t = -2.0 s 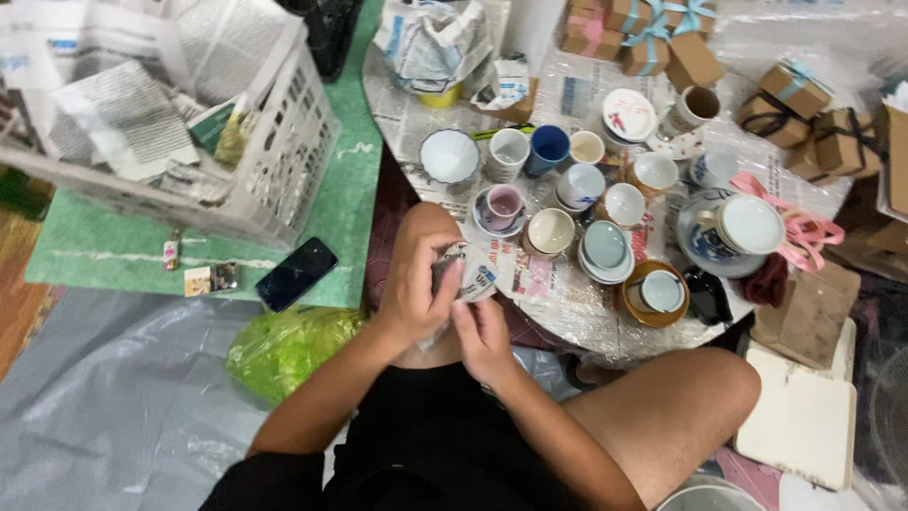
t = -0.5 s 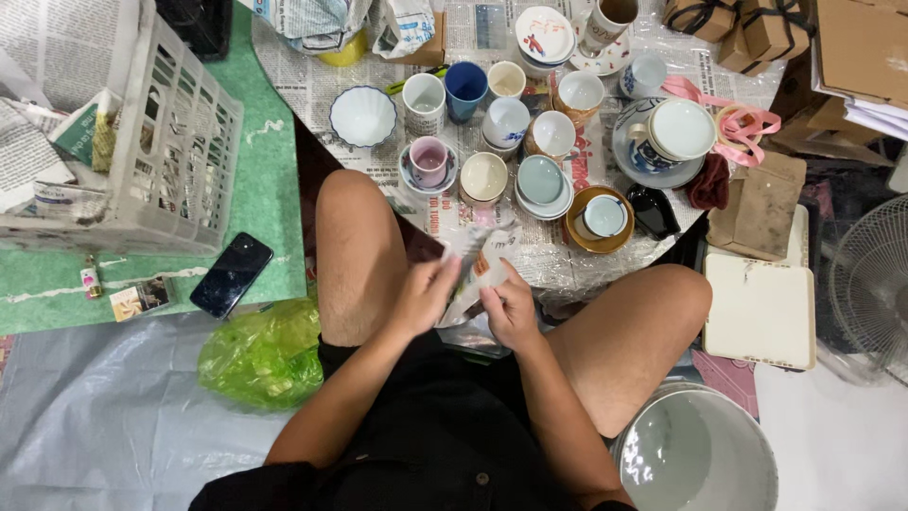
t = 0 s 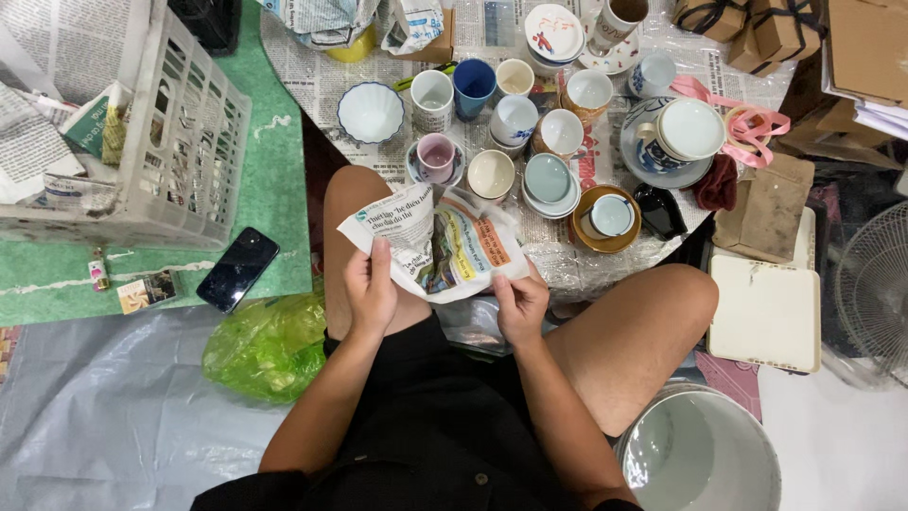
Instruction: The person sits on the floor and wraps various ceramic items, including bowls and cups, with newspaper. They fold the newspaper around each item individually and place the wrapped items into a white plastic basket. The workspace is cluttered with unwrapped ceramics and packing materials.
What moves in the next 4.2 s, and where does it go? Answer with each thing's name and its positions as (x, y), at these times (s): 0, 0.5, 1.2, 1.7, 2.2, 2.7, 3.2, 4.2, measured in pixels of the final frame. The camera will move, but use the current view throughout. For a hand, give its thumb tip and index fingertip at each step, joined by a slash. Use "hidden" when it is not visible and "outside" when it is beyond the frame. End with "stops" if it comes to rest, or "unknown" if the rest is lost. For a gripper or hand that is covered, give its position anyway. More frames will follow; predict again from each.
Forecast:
newspaper sheet with red headline and photos: (433, 244) (408, 174) (314, 313) (332, 290) (303, 294) (307, 290) (308, 286) (319, 305)
scalloped bowl with blue rim: (370, 112) (370, 112) (370, 112) (370, 112) (363, 116) (354, 119) (411, 89) (345, 256)
left hand: (381, 243)/(397, 237) (334, 263)/(344, 259) (393, 305)/(353, 257) (410, 313)/(396, 258) (385, 303)/(377, 263) (384, 300)/(378, 262) (390, 295)/(384, 259) (408, 326)/(405, 310)
right hand: (497, 275)/(493, 273) (493, 272)/(485, 272) (433, 339)/(439, 354) (423, 273)/(418, 266) (357, 166)/(342, 139) (357, 145)/(350, 142) (418, 93)/(410, 83) (371, 297)/(352, 290)

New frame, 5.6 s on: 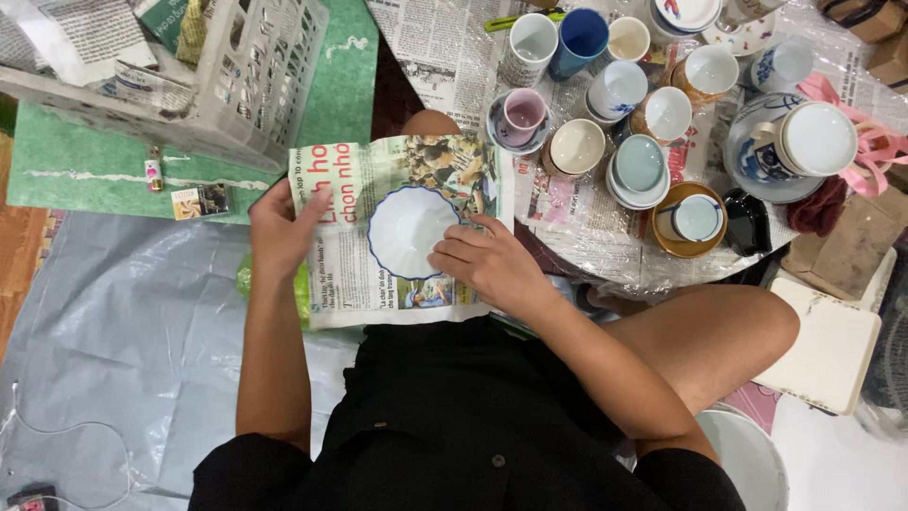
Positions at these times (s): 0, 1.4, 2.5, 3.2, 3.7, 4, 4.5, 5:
newspaper sheet with red headline and photos: (397, 230) (429, 264) (436, 272) (426, 261) (421, 265) (424, 261) (422, 257) (421, 253)
scalloped bowl with blue rim: (414, 231) (427, 256) hidden hidden hidden hidden hidden hidden
left hand: (325, 191)/(311, 168) (402, 246)/(399, 226) (430, 211)/(447, 200) (428, 223)/(440, 200) (420, 228)/(424, 216) (406, 234)/(414, 207) (404, 242)/(411, 215) (404, 240)/(403, 212)
right hand: (459, 271)/(434, 257) (452, 257)/(439, 246) (469, 302)/(480, 265) (453, 301)/(432, 261) (453, 295)/(431, 254) (437, 292)/(421, 214) (441, 288)/(415, 203) (436, 279)/(411, 199)

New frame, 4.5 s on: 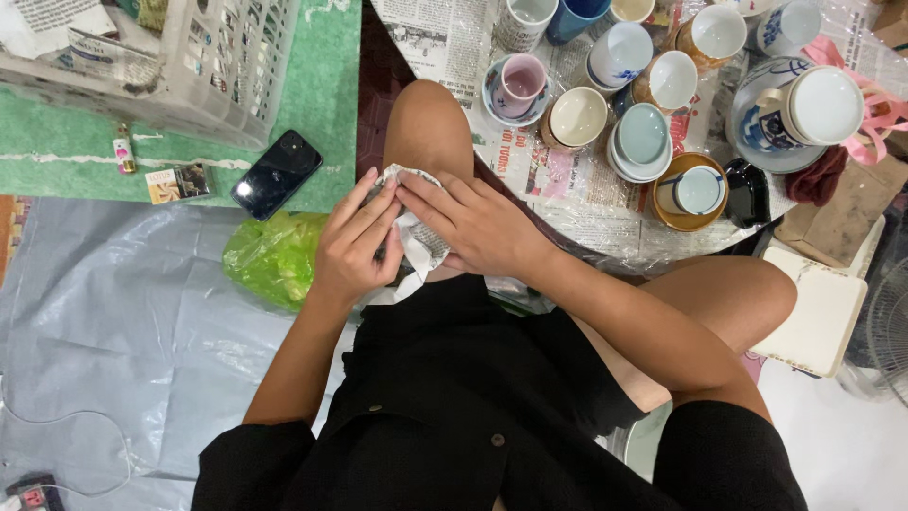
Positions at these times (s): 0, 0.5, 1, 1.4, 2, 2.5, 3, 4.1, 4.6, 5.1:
newspaper sheet with red headline and photos: (411, 241) (408, 238) (389, 233) (384, 234) (396, 216) (393, 207) (399, 202) (398, 203) outside outside
left hand: (391, 226)/(398, 197) (391, 224)/(389, 194) (327, 228)/(325, 200) (337, 255)/(350, 255) (406, 290)/(415, 232) (402, 249)/(408, 232) (396, 229)/(372, 190) (386, 236)/(387, 221) (444, 33)/(442, 7) (453, 36)/outside
right hand: (433, 272)/(401, 185) (427, 264)/(396, 180) (428, 250)/(400, 173) (435, 270)/(402, 176) (442, 257)/(411, 168) (421, 268)/(410, 173) (416, 251)/(413, 175) (441, 245)/(425, 197) (474, 226)/(476, 167) (454, 236)/(448, 191)

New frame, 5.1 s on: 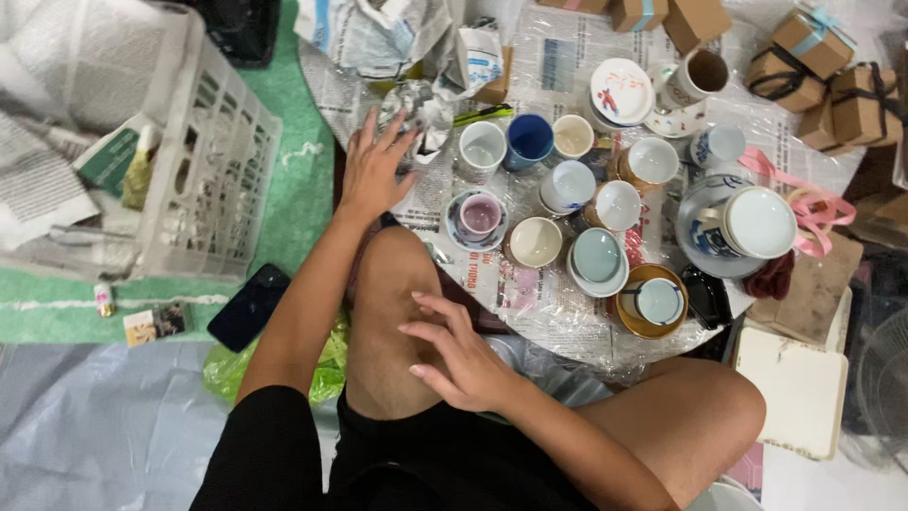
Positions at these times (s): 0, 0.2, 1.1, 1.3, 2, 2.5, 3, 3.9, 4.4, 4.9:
newspaper sheet with light blue panels: (96, 247) (96, 247) (86, 226) (17, 222) (315, 336) (372, 345) (438, 349) (488, 360) (482, 364) (484, 369)
black-and-white newspaper scrap: (36, 182) (36, 182) (36, 182) outside (103, 276) stops
left hand: (414, 173)/(416, 132) (384, 205)/(385, 162) (45, 217)/(24, 208) outside (311, 393)/(300, 367) (379, 366)/(383, 334) (399, 376)/(407, 347) (493, 392)/(499, 373) (494, 389)/(498, 372) (430, 378)/(441, 366)
right hand: (417, 368)/(409, 327) (409, 365)/(397, 325) (269, 395)/(239, 354) (273, 385)/(250, 342) (368, 316)/(350, 315) (383, 402)/(384, 355) (503, 358)/(488, 356) (505, 397)/(510, 351) (494, 399)/(508, 345) (552, 367)/(530, 363)

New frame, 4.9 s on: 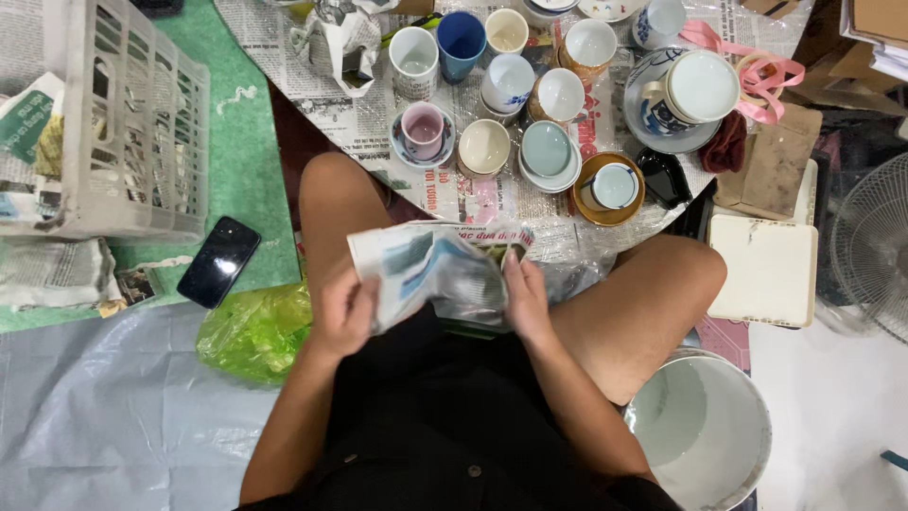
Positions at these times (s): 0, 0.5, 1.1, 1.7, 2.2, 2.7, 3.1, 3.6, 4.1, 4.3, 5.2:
newspaper sheet with light blue panels: (440, 270) (422, 264) (436, 257) (434, 272) (378, 274) (395, 264) (417, 250) (387, 274) (365, 315) (331, 317) (422, 296)
left hand: (375, 278)/(385, 266) (374, 275)/(342, 271) (393, 304)/(387, 270) (381, 357)/(390, 344) (417, 359)/(423, 330) (402, 322)/(391, 283) (380, 289)/(325, 243) (279, 257)/(270, 254) (190, 289)/(154, 305) (204, 292)/(60, 239) (426, 330)/(423, 312)
right hand: (510, 256)/(490, 260) (493, 264)/(470, 259) (505, 264)/(481, 254) (526, 250)/(501, 246) (442, 406)/(457, 266) (468, 295)/(463, 252) (489, 304)/(491, 244) (479, 297)/(475, 252) (497, 268)/(486, 262) (495, 255)/(475, 249) (449, 287)/(503, 239)

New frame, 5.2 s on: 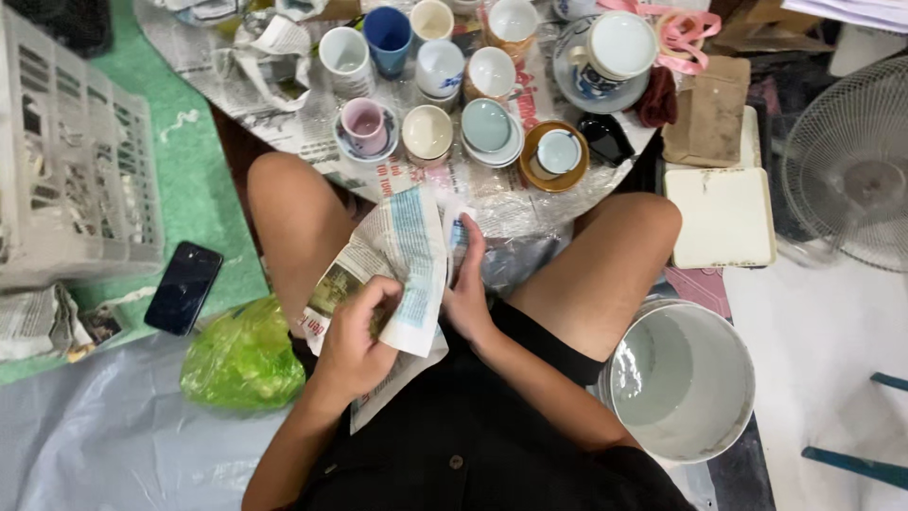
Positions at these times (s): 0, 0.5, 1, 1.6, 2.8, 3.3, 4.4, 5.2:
newspaper sheet with light blue panels: (397, 284) (313, 335) (318, 299) (277, 254) (272, 231) (273, 224) (295, 234) (269, 224)
blue-patterned mug with white dish on top: (617, 48) (617, 48) (617, 48) (617, 48) (609, 43) outside outside outside
left hand: (405, 313)/(399, 297) (176, 320)/(167, 310) (233, 286)/(135, 274) (305, 270)/(250, 237) (372, 258)/(358, 220) (373, 258)/(362, 221) (370, 257)/(365, 234) (360, 254)/(356, 226)
right hand: (424, 273)/(466, 217) (472, 240)/(465, 228) (441, 220)/(431, 209) (412, 261)/(410, 226) (595, 89)/(616, 6) (581, 47)/outside (400, 3)/outside (575, 40)/(588, 15)

